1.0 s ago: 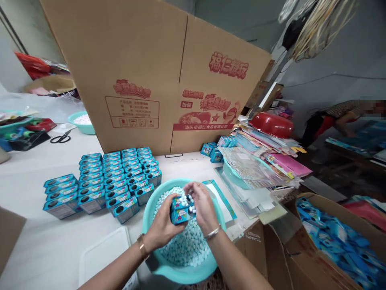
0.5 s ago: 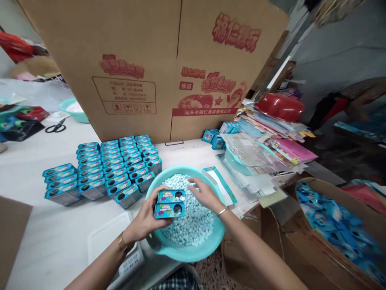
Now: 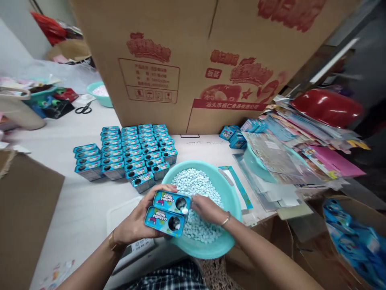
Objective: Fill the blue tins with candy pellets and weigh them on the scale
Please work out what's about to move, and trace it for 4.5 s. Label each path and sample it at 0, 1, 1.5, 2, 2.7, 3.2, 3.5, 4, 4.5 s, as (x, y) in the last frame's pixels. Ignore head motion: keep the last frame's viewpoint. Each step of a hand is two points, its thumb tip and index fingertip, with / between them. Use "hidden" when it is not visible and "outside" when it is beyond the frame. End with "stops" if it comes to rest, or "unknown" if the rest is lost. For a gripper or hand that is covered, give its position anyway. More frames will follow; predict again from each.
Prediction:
blue candy tin: (172, 202) (194, 186) (194, 190) (129, 198) (124, 223) (124, 219) stops
blue candy tin: (165, 221) (192, 202) (188, 207) (105, 225) (89, 262) (38, 271) (49, 259) (10, 279) (10, 279)
handful of pale candy pellets: hidden (215, 189) (219, 185) (216, 187) (215, 192) (213, 193) (203, 190) (133, 196) (124, 197)
left hand: (168, 237)/(171, 192) (190, 208)/(190, 178) (190, 214)/(189, 178) (123, 227)/(117, 196) (104, 263)/(105, 246) (54, 271)/(40, 261) (66, 256)/(54, 249) (118, 235)/(100, 211) (123, 223)/(119, 209)
right hand: (191, 206)/(191, 208) (225, 173)/(221, 174) (221, 173)/(224, 176) (215, 181)/(221, 180) (215, 188)/(218, 185) (213, 189)/(215, 184) (202, 188)/(205, 185) (132, 182)/(133, 186) (124, 186)/(125, 190)

